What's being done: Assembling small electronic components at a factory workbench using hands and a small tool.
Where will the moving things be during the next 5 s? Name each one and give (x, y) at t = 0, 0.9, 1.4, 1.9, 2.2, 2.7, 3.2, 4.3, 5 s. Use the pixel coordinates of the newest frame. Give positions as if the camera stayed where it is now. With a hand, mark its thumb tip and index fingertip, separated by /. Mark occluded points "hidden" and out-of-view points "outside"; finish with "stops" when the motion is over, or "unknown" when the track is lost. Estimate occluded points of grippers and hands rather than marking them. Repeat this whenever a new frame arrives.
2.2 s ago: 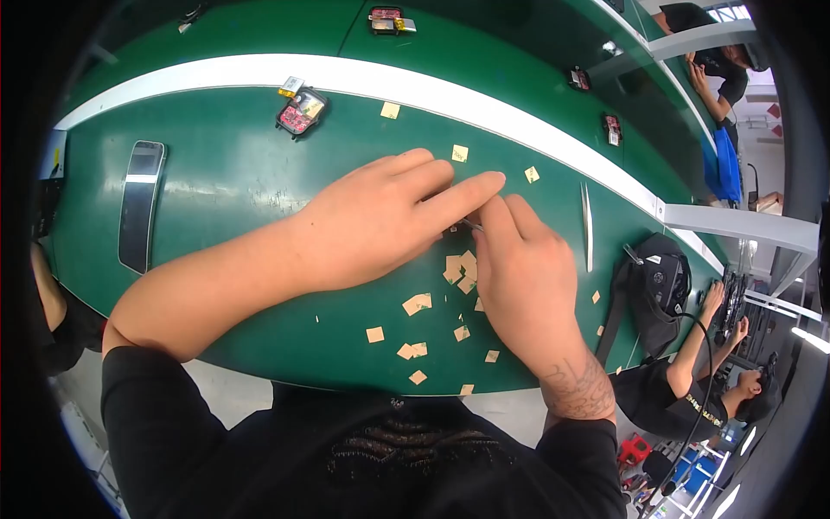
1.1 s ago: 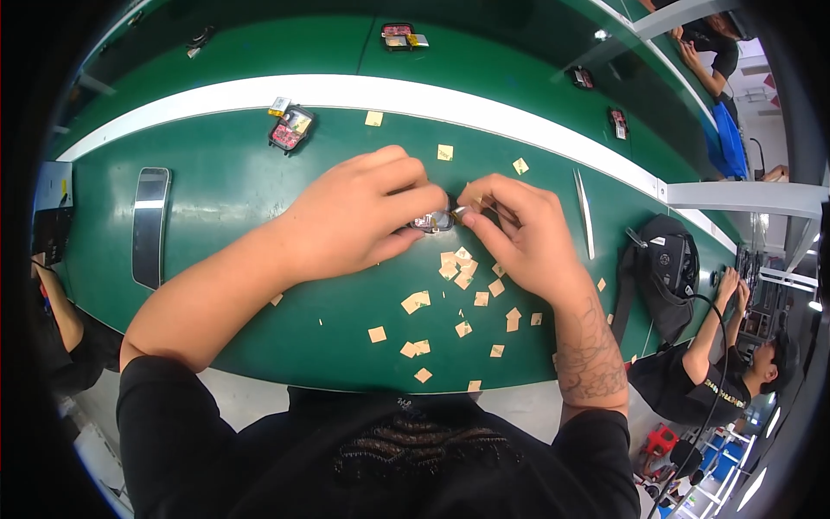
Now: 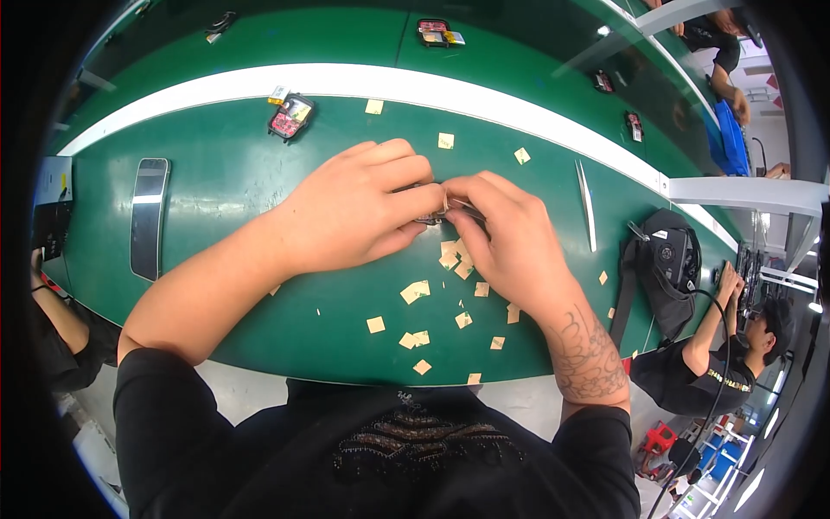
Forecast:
open smartwatch case with battery: (436, 213) (433, 211) (429, 212) (434, 210) (436, 211) (451, 205) (446, 207) (477, 64) (541, 68)
metal tweezers: (472, 211) (477, 212) (469, 210) (486, 208) (469, 238) (486, 225) (480, 201) hidden hidden
left hand: (407, 225)/(421, 206) (409, 224)/(418, 199) (410, 224)/(425, 191) (411, 227)/(423, 194) (409, 227)/(427, 196) (403, 233)/(424, 216) (396, 214)/(410, 183) (457, 56)/(453, 45) (458, 217)/(507, 151)
right hand: (452, 214)/(448, 193) (448, 212)/(449, 194) (445, 207)/(447, 198) (456, 206)/(459, 200) (459, 235)/(456, 218) (478, 212)/(469, 197) (482, 194)/(476, 183) (642, 124)/(649, 131) (652, 131)/(654, 139)

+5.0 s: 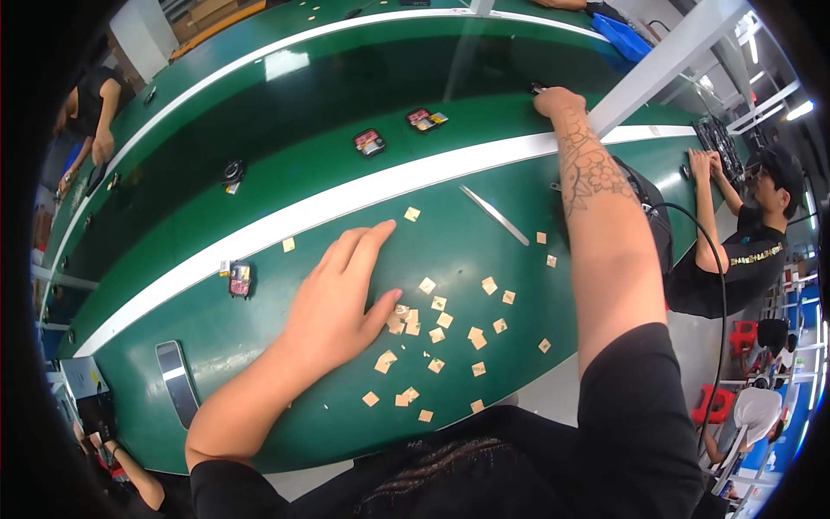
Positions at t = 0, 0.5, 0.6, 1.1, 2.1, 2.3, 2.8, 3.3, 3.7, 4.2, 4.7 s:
open smartwatch case with battery: hidden hidden (357, 150) (358, 291) (357, 284) (357, 284) (361, 284) (363, 285) (367, 292) stops
metal tweezers: hidden hidden hidden hidden (390, 282) (389, 277) (405, 272) (415, 272) (426, 266) (422, 268) (404, 278)
left hand: (393, 291)/(396, 222) (381, 261)/(359, 190) (376, 263)/(346, 187) (366, 307)/(362, 242) (358, 298)/(360, 241) (362, 299)/(362, 242) (368, 301)/(362, 243) (363, 301)/(360, 242) (366, 307)/(362, 278) (366, 306)/(363, 286) (366, 306)/(361, 288)
right hand: (550, 99)/(559, 103) (483, 97)/(469, 62) (421, 204)/(385, 162) (401, 322)/(381, 296) (401, 288)/(373, 277) (410, 286)/(376, 266) (404, 279)/(391, 267) (403, 274)/(382, 261) (404, 280)/(391, 266) (402, 279)/(384, 268) (387, 285)/(373, 271)

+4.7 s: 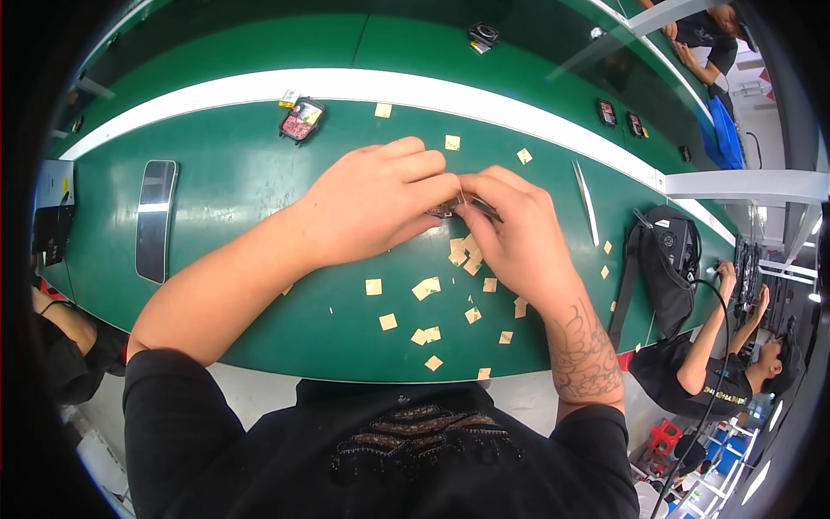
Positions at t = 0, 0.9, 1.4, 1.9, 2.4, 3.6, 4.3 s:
left hand: (425, 218)/(436, 196) (428, 220)/(440, 192) (433, 220)/(441, 206) (436, 212)/(436, 204) (425, 212)/(442, 176) (421, 214)/(438, 183) (420, 223)/(438, 201)
right hand: (462, 207)/(455, 186) (464, 207)/(456, 189) (465, 205)/(460, 190) (465, 206)/(460, 192) (466, 222)/(458, 187) (474, 214)/(462, 182) (641, 114)/(647, 115)

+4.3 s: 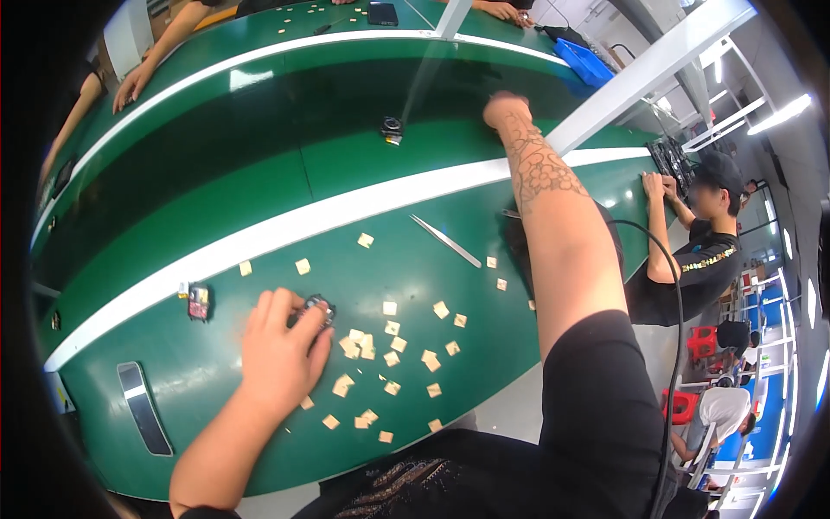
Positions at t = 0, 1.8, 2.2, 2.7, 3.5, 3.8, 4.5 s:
open smartwatch case with battery: (318, 310) (321, 147) (336, 153) stops
open smartwatch case with battery: hidden hidden (410, 325) (358, 304) (317, 295) (320, 301) (329, 297)
left hand: (324, 331)/(325, 310) (322, 156)/(317, 122) (343, 204)/(348, 169) (358, 316)/(369, 265) (343, 297)/(344, 240) stops
right hand: (494, 109)/(502, 105) (378, 301)/(361, 292) (398, 285)/(394, 265) (409, 274)/(392, 271) (388, 279)/(380, 277) (389, 279)/(381, 273) (371, 269)/(371, 253)

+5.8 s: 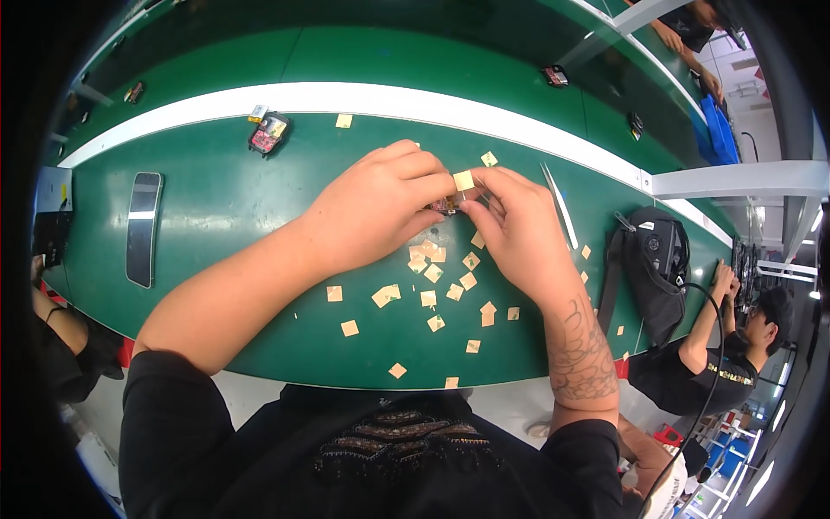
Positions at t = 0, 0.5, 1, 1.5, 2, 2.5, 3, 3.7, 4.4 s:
open smartwatch case with battery: (446, 204) (441, 202) (443, 202) (449, 192) (479, 204) (508, 131) hidden hidden (594, 96)
open smartwatch case with battery: (635, 122) (635, 122) (635, 122) (635, 122) (635, 122) (635, 122) (635, 122) (698, 154) (433, 176)
metal tweezers: (490, 199) (496, 197) (495, 194) (527, 174) hidden hidden hidden hidden (518, 214)
left hand: (432, 218)/(447, 196) (431, 217)/(445, 189) (435, 221)/(447, 190) (427, 219)/(444, 203) (442, 208)/(482, 185) (486, 122)/(489, 106) (614, 108)/(625, 96) (649, 136)/(657, 138) (406, 199)/(455, 154)
right hand: (469, 203)/(467, 179) (466, 209)/(467, 189) (469, 200)/(471, 191) (494, 173)/(492, 159) (486, 162)/(482, 174) (514, 144)/(519, 128) (612, 152)/(619, 144) (636, 174)/(653, 165) (529, 172)/(521, 163)

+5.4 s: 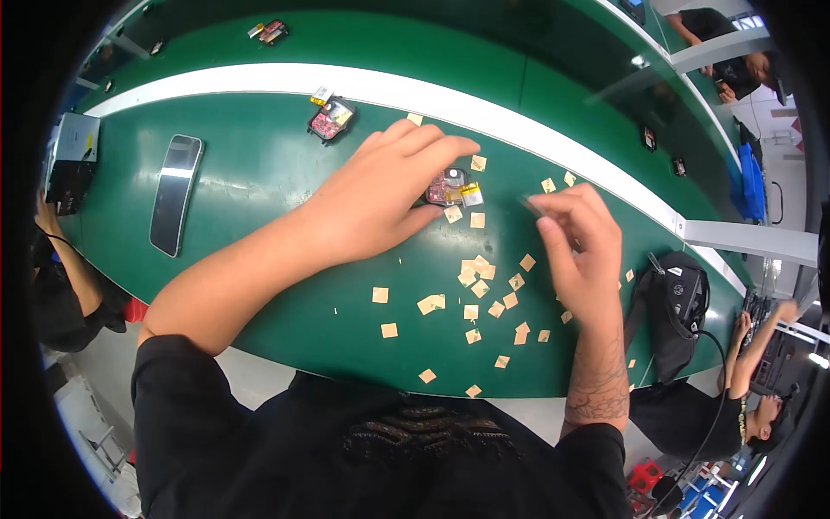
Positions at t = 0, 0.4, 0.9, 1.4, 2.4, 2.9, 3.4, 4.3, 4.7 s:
open smartwatch case with battery: (447, 188) (458, 195) (462, 198) (458, 199) (466, 220) (465, 218) (457, 222) (456, 221) (465, 216)
metal tweezers: (541, 214) (520, 208) (492, 201) (510, 214) (528, 219) (520, 219) (511, 221) (502, 225) (527, 209)
left hand: (426, 203)/(471, 151) (435, 211)/(478, 160) (441, 213)/(476, 163) (441, 212)/(476, 159) (436, 239)/(460, 220) (439, 240)/(453, 225) (443, 239)/(461, 212) (444, 240)/(461, 207) (441, 237)/(460, 221)
right hand: (545, 219)/(539, 201) (506, 204)/(506, 194) (512, 199)/(503, 182) (498, 214)/(503, 202) (493, 234)/(493, 213) (493, 227)/(489, 204) (480, 230)/(479, 203) (483, 226)/(480, 211) (492, 204)/(493, 195)

